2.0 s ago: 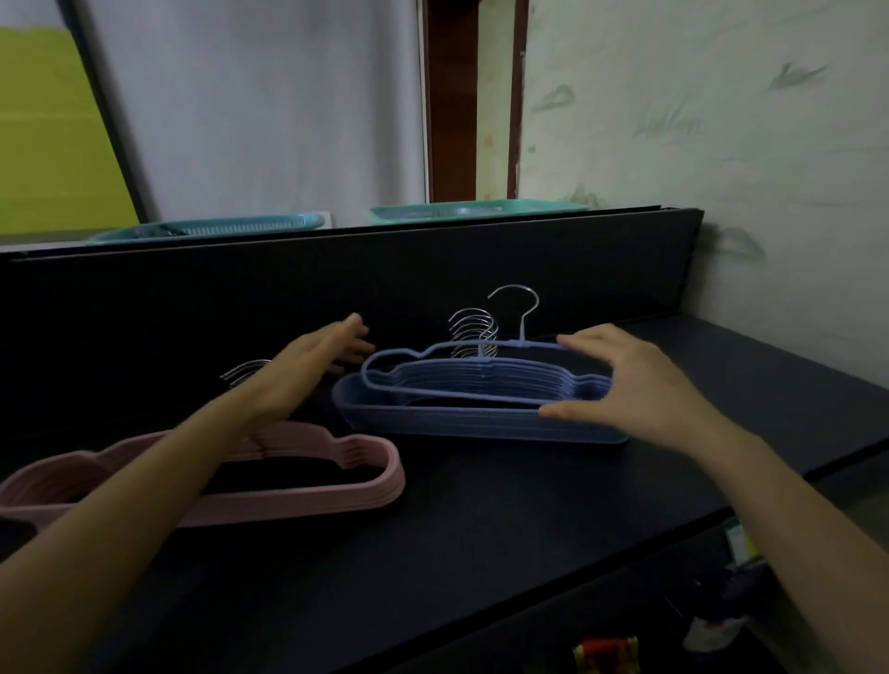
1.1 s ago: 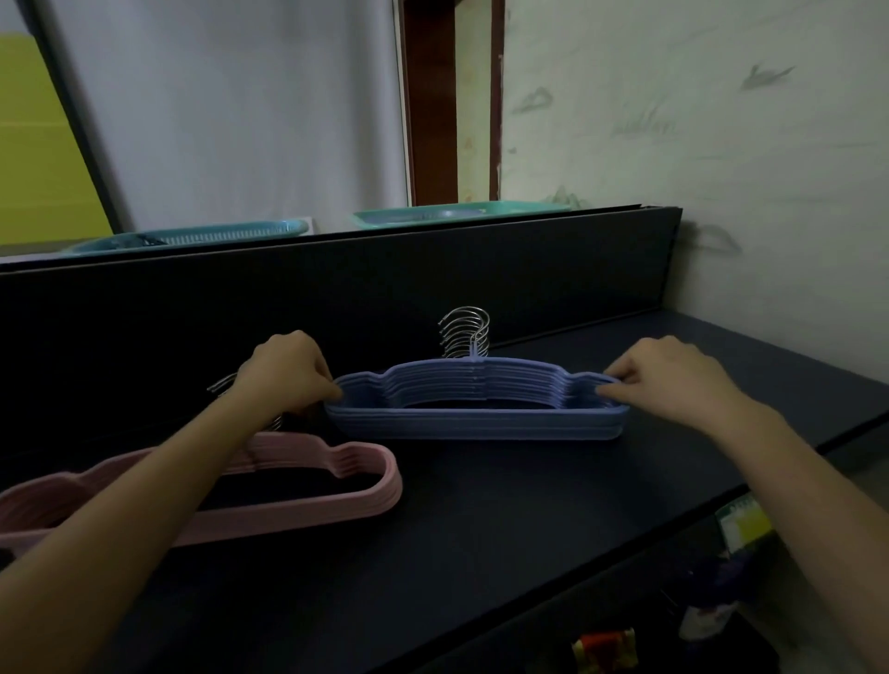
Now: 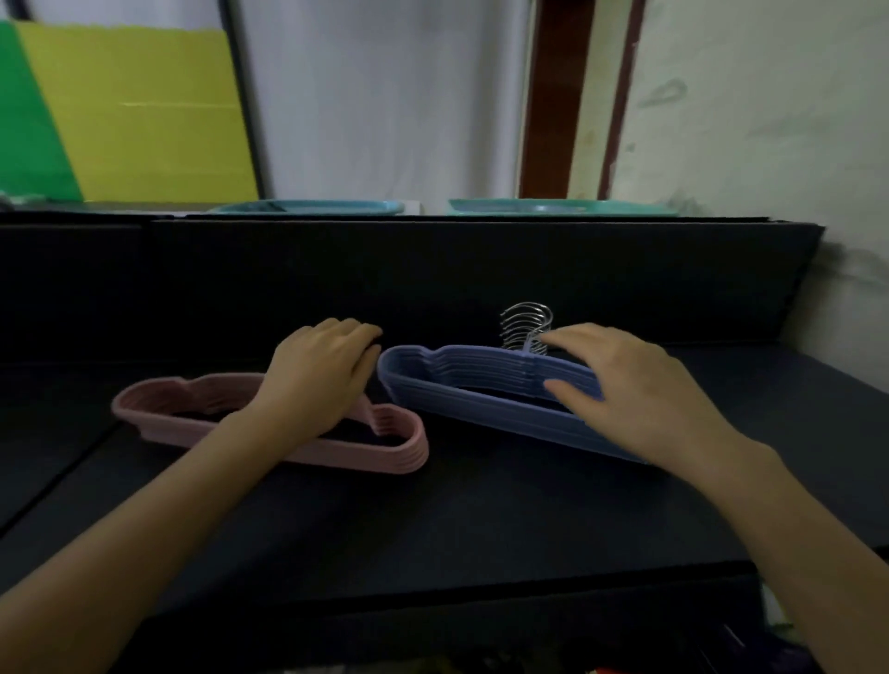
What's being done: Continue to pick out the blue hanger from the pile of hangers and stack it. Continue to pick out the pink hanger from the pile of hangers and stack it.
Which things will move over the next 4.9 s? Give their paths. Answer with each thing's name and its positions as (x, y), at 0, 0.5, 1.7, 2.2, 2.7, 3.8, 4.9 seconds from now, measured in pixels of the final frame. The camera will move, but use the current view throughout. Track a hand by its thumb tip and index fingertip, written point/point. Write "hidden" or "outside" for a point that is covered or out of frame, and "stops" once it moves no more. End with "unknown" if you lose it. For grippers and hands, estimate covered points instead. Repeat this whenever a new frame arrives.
blue hanger: hidden outside outside outside outside outside (629, 354)
blue hanger: hidden outside outside outside outside outside (502, 377)
left hand: (378, 345)/(379, 324) (119, 474)/(130, 456) outside outside outside outside (439, 406)/(453, 332)
right hand: (540, 375)/(531, 324) (262, 435)/(245, 371) outside outside outside outside (629, 454)/(721, 368)

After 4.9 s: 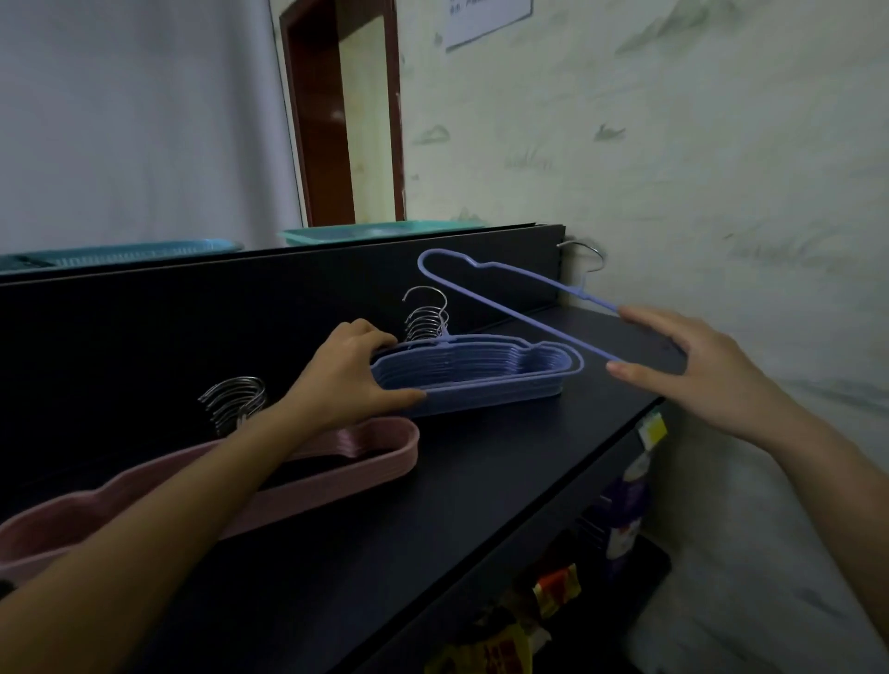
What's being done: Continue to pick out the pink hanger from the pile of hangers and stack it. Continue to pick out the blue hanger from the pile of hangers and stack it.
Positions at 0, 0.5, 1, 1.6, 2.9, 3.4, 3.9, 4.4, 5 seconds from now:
blue hanger: (558, 311) (531, 294) (485, 324) (448, 361) (447, 361) (447, 361) hidden hidden hidden
left hand: (432, 397)/(401, 339) (432, 383)/(408, 345) (424, 372)/(391, 349) (342, 368)/(332, 365) (312, 388)/(300, 368) outside unknown
right hand: (602, 361)/(608, 304) (586, 333)/(573, 282) (543, 348)/(525, 288) (499, 376)/(477, 322) (466, 355)/(437, 333) (215, 529)/(136, 505) unknown

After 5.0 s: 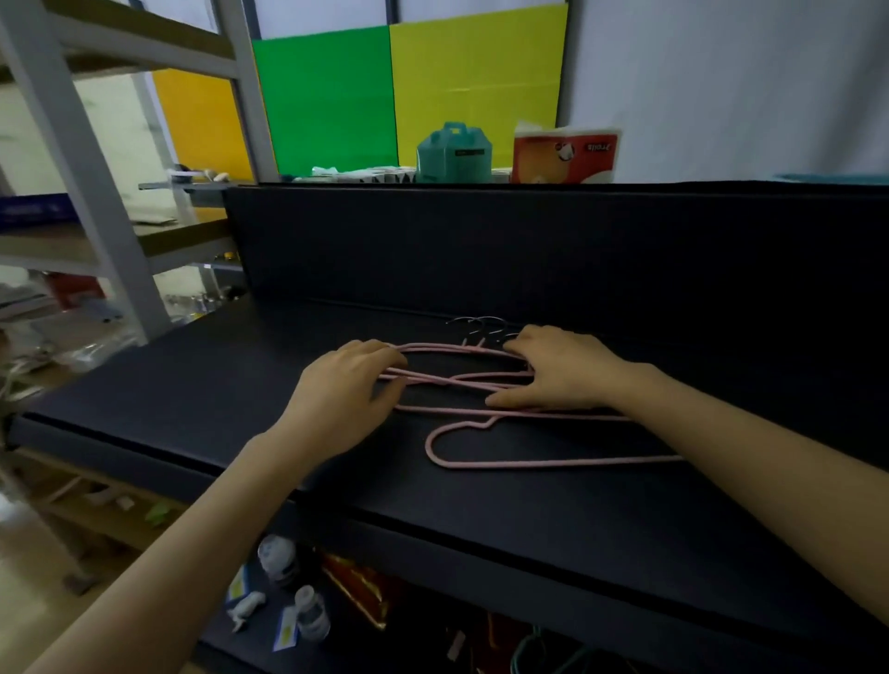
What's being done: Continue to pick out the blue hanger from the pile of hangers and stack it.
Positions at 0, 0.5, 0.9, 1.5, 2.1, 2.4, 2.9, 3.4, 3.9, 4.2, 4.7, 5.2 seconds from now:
pink hanger: (465, 366) (528, 321) (620, 334) (840, 426) hidden hidden hidden outside outside outside outside outside
pink hanger: (447, 371) (447, 371) (452, 363) (540, 366) outside outside outside outside outside outside outside outside
left hand: (408, 371)/(412, 348) (408, 355)/(408, 293) (448, 382)/(453, 330) (541, 400)/(552, 309) outside outside outside outside outside outside outside outside
right hand: (484, 397)/(499, 345) (550, 358)/(581, 300) (640, 424)/(705, 352) outside unknown

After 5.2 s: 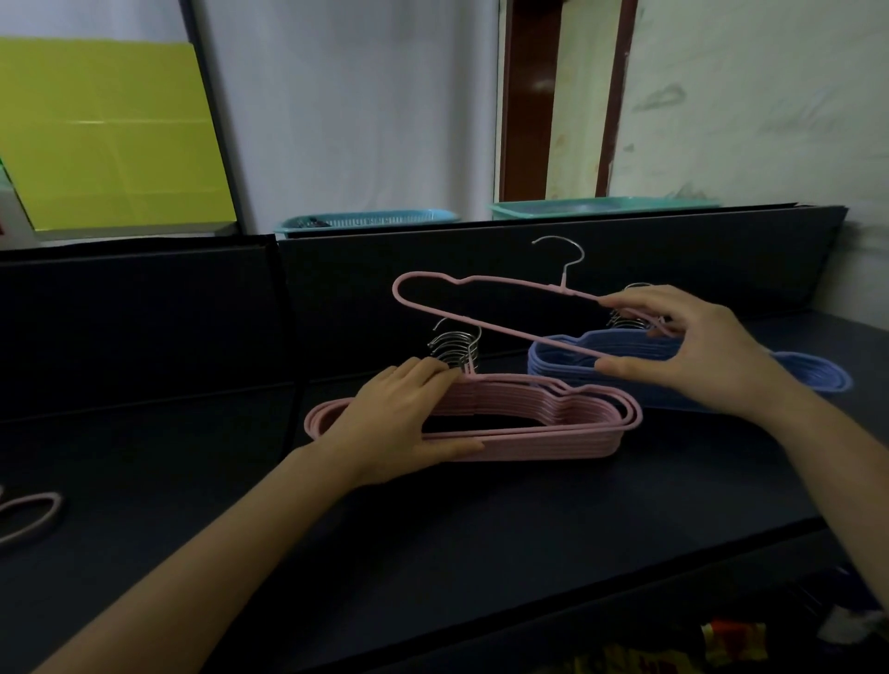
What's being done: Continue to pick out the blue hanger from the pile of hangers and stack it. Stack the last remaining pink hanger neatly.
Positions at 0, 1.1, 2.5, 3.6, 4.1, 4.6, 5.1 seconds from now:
pink hanger: (547, 314) (507, 355) (468, 401) (472, 404) (472, 404) hidden hidden
left hand: (487, 440)/(470, 357) (455, 425)/(446, 382) (330, 401)/(326, 407) (332, 399)/(322, 366) outside outside outside
right hand: (599, 368)/(590, 296) (571, 396)/(551, 327) (581, 385)/(587, 389) (527, 386)/(507, 355) (194, 521)/(165, 498) outside outside

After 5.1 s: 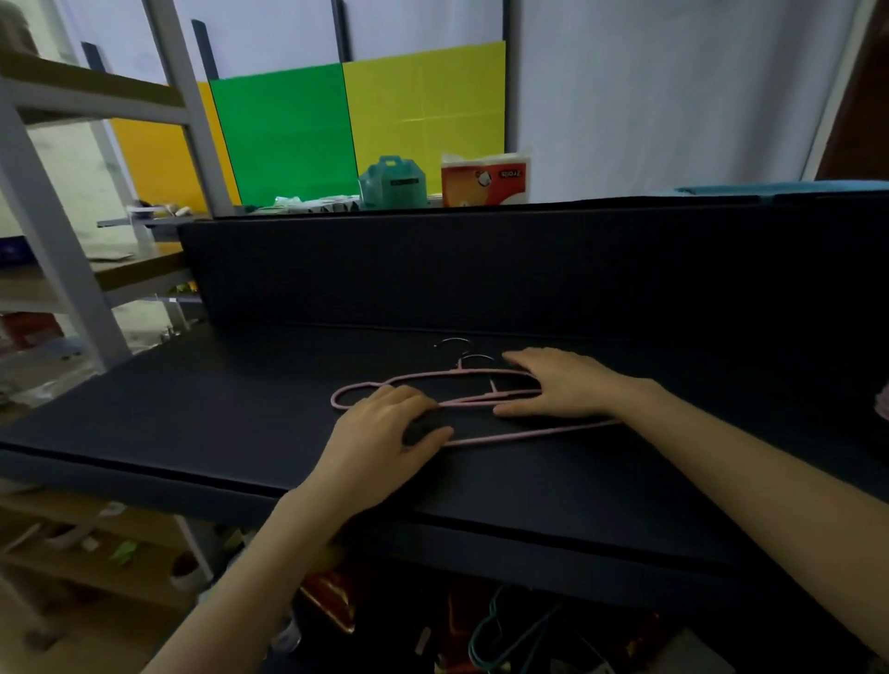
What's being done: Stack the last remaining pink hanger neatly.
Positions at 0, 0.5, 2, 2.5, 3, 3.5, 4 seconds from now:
pink hanger: (451, 389) (494, 347) outside outside outside outside outside
pink hanger: (500, 420) (508, 422) (826, 435) outside outside outside outside
left hand: (455, 427)/(449, 397) (473, 440)/(473, 375) (804, 489)/(759, 387) outside outside outside outside
right hand: (492, 408)/(498, 351) (521, 362)/(528, 325) outside unknown

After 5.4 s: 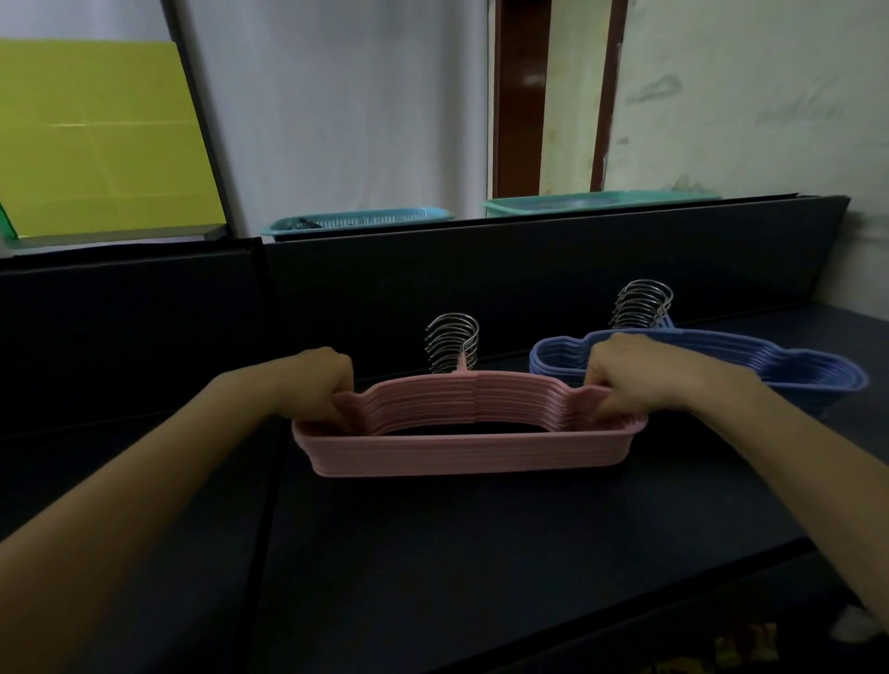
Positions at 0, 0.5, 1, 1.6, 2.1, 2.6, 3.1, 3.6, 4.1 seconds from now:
stack of blue hangers: (694, 370) (694, 370) (694, 370) (688, 372) (689, 370) (761, 360) (829, 355) (842, 354) (839, 354)
left hand: (355, 426)/(337, 425) (338, 410)/(334, 420) (395, 353)/(385, 350) (568, 326)/(543, 335) (571, 325)/(557, 361) (639, 326)/(628, 364) (731, 322)/(698, 362) (687, 338)/(713, 352) (701, 328)/(736, 345)
right hand: (585, 413)/(604, 417) (574, 422)/(590, 414) (636, 379)/(618, 361) (810, 429)/(781, 334) (799, 417)/(784, 353) (879, 396)/(857, 331) outside/(888, 324) outside/(885, 327) outside/(874, 320)

